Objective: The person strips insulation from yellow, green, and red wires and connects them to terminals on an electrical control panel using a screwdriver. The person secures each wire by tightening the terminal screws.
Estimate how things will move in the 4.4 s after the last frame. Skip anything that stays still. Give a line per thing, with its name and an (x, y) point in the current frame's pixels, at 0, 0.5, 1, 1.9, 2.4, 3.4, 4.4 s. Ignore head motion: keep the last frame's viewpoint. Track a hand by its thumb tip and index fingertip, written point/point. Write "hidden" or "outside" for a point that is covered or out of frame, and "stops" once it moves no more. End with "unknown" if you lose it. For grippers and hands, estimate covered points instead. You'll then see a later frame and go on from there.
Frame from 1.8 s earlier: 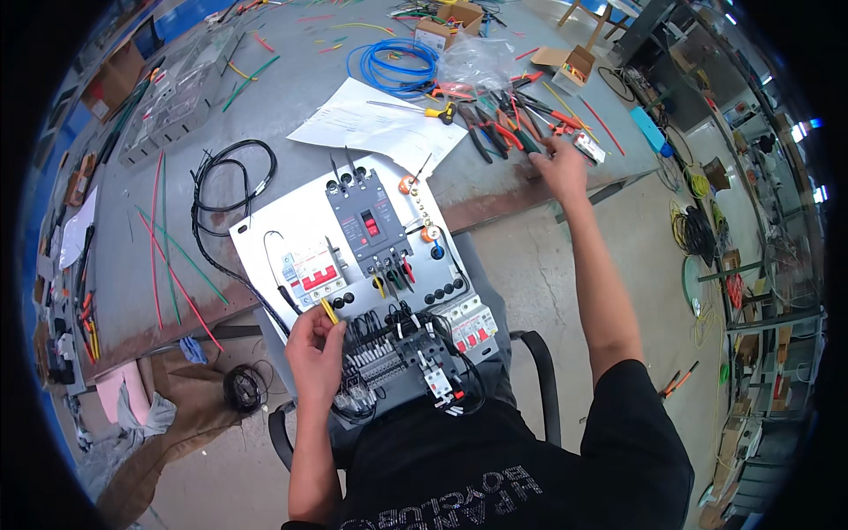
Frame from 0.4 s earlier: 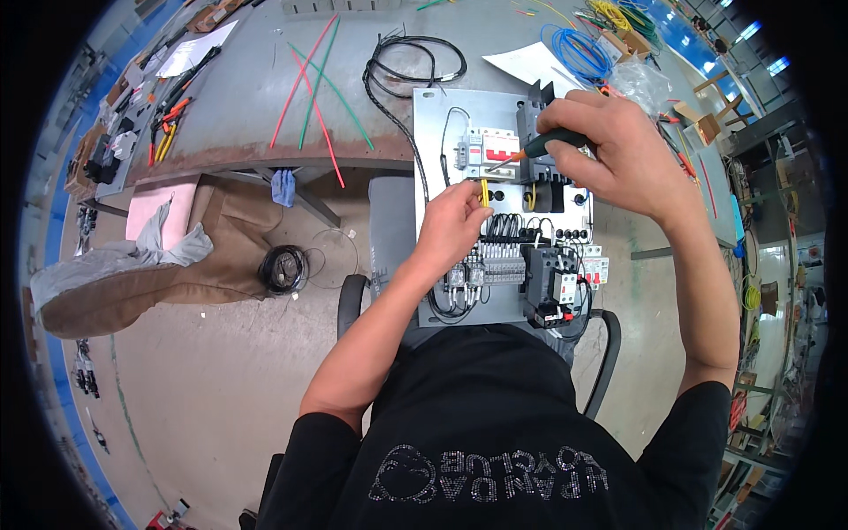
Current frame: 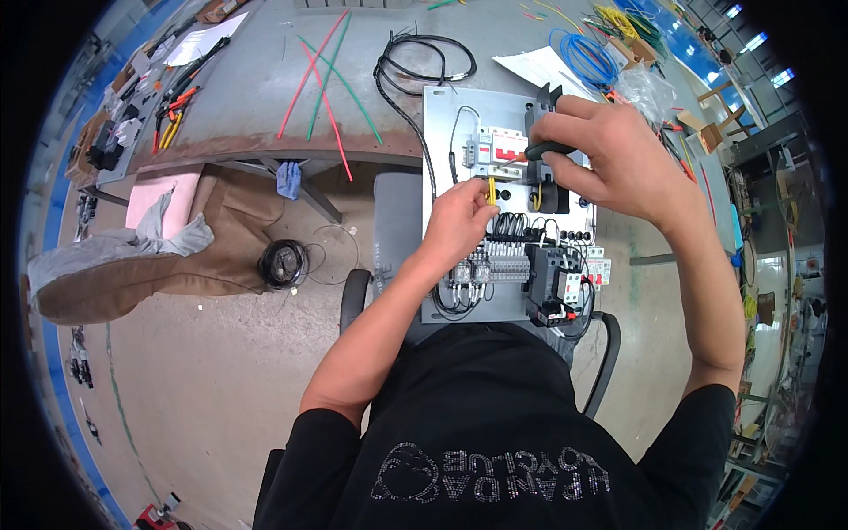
green and orange handled screwdriver: (533, 154) (528, 155) (516, 152) stops
right hand: (563, 160)/(553, 139) (555, 163)/(551, 142) (515, 155)/(537, 125) (521, 156)/(530, 124) (512, 159)/(523, 129) (536, 171)/(536, 140) (527, 161)/(544, 132)

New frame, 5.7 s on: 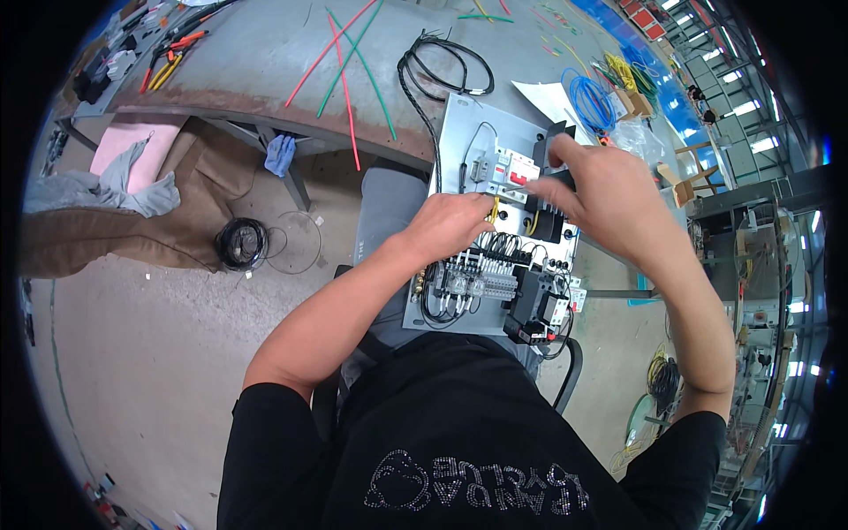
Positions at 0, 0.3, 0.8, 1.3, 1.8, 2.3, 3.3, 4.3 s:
right hand: (548, 187)/(575, 175) (543, 188)/(571, 176) (536, 190)/(564, 176) (551, 199)/(569, 183) (550, 198)/(557, 187) (546, 195)/(547, 189) (566, 204)/(554, 187) (566, 211)/(551, 201)

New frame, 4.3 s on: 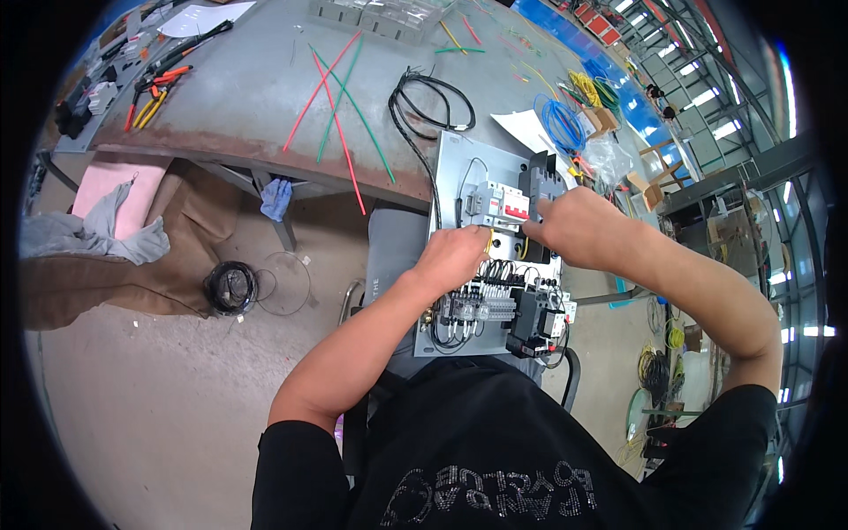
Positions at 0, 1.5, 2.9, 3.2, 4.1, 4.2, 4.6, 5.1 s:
left hand: (485, 254)/(479, 242) (489, 257)/(485, 242) (487, 256)/(480, 237) (488, 256)/(477, 237) (487, 261)/(488, 189) stops
right hand: (555, 238)/(541, 230) (533, 222)/(531, 211) (525, 207)/(542, 199) (541, 221)/(536, 206) (550, 233)/(541, 213) (545, 233)/(544, 216) (561, 237)/(540, 226) (541, 236)/(535, 226)

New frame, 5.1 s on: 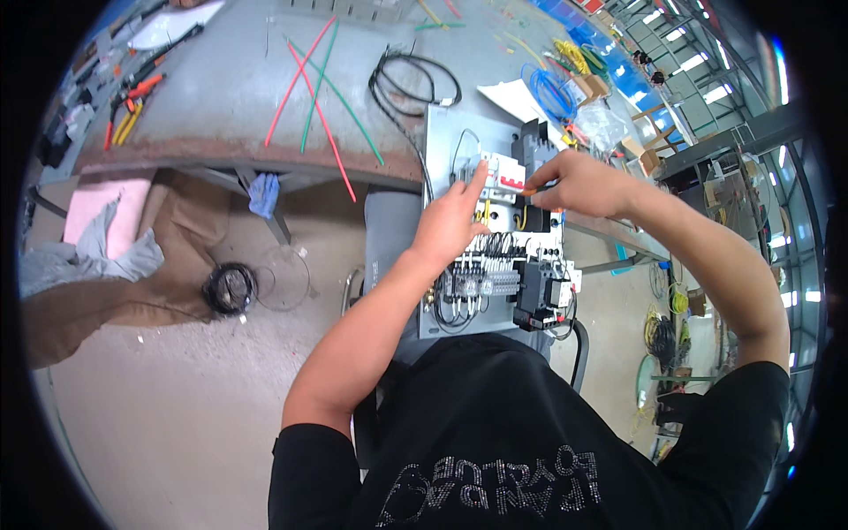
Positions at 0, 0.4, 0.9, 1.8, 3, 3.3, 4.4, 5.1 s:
green and orange handled screwdriver: (527, 192) (508, 185) (513, 191) (584, 210) (554, 225) (554, 229) (586, 172) (567, 163)
left hand: (486, 232)/(482, 162) (479, 226)/(470, 156) (481, 230)/(474, 165) (462, 237)/(460, 224) (458, 232)/(458, 230) (462, 232)/(460, 229) (328, 96)/(299, 92) (302, 85)/(284, 95)
right hand: (540, 202)/(533, 193) (514, 195)/(527, 188) (541, 199)/(538, 197) (592, 225)/(579, 215) (563, 244)/(549, 232) (563, 247)/(549, 235) (588, 181)/(589, 175) (569, 177)/(577, 168)

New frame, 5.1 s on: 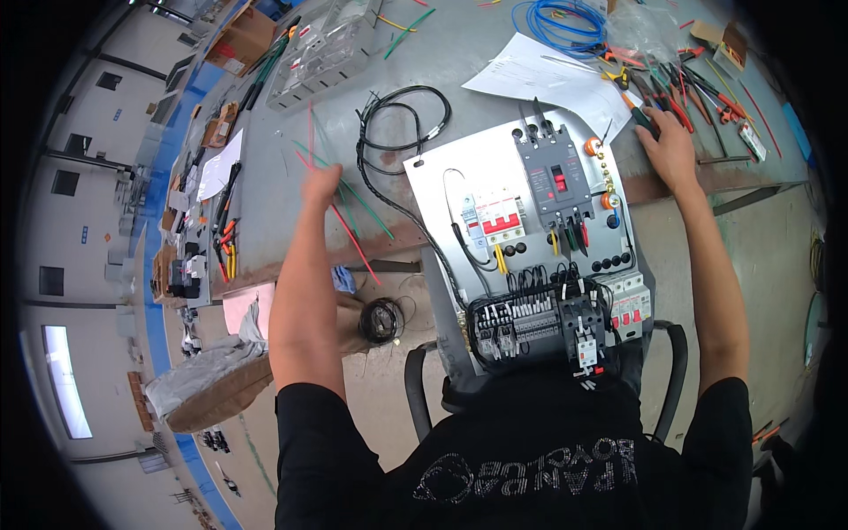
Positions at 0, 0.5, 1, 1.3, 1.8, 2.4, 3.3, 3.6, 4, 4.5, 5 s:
left hand: (336, 168)/(330, 183) (342, 169)/(334, 183) (508, 279)/(501, 272) (511, 277)/(503, 267) (516, 275)/(501, 273) (509, 270)/(499, 279) (493, 275)/(482, 274) (496, 275)/(485, 273) (494, 264)/(487, 264) (353, 180)/(341, 192) (355, 158)/(353, 167)
right hand: (642, 127)/(648, 109) (611, 169)/(612, 157) (525, 272)/(525, 266) (520, 268)/(526, 272) (525, 274)/(528, 278) (538, 282)/(526, 260) (532, 284)/(532, 270) (523, 282)/(531, 275) (515, 275)/(525, 272) (524, 284)/(530, 270) (534, 290)/(537, 277)

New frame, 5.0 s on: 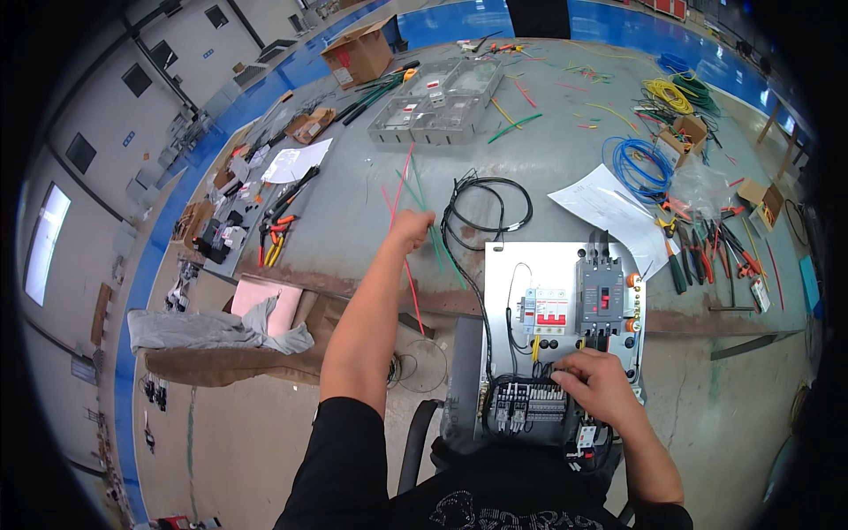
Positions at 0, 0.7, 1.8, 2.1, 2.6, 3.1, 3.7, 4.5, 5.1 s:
pair of green wires: (429, 228) (533, 316) (556, 505) (554, 507) (541, 506) (545, 508) (538, 513) (566, 513) outside
left hand: (432, 218)/(427, 225) (503, 341)/(496, 342) (512, 443)/(522, 439) (539, 431)/(555, 427) (541, 434)/(559, 426) (543, 443)/(553, 442) (544, 448)/(563, 439) (554, 456)/(576, 439) (574, 487)/(607, 493)
right hand: (557, 379)/(562, 370) (560, 217)/(540, 223) (630, 413)/(656, 346) (609, 415)/(638, 362) (589, 417)/(611, 377) (586, 426)/(616, 374) (592, 429)/(615, 388) (637, 451)/(577, 441) outside/(617, 527)

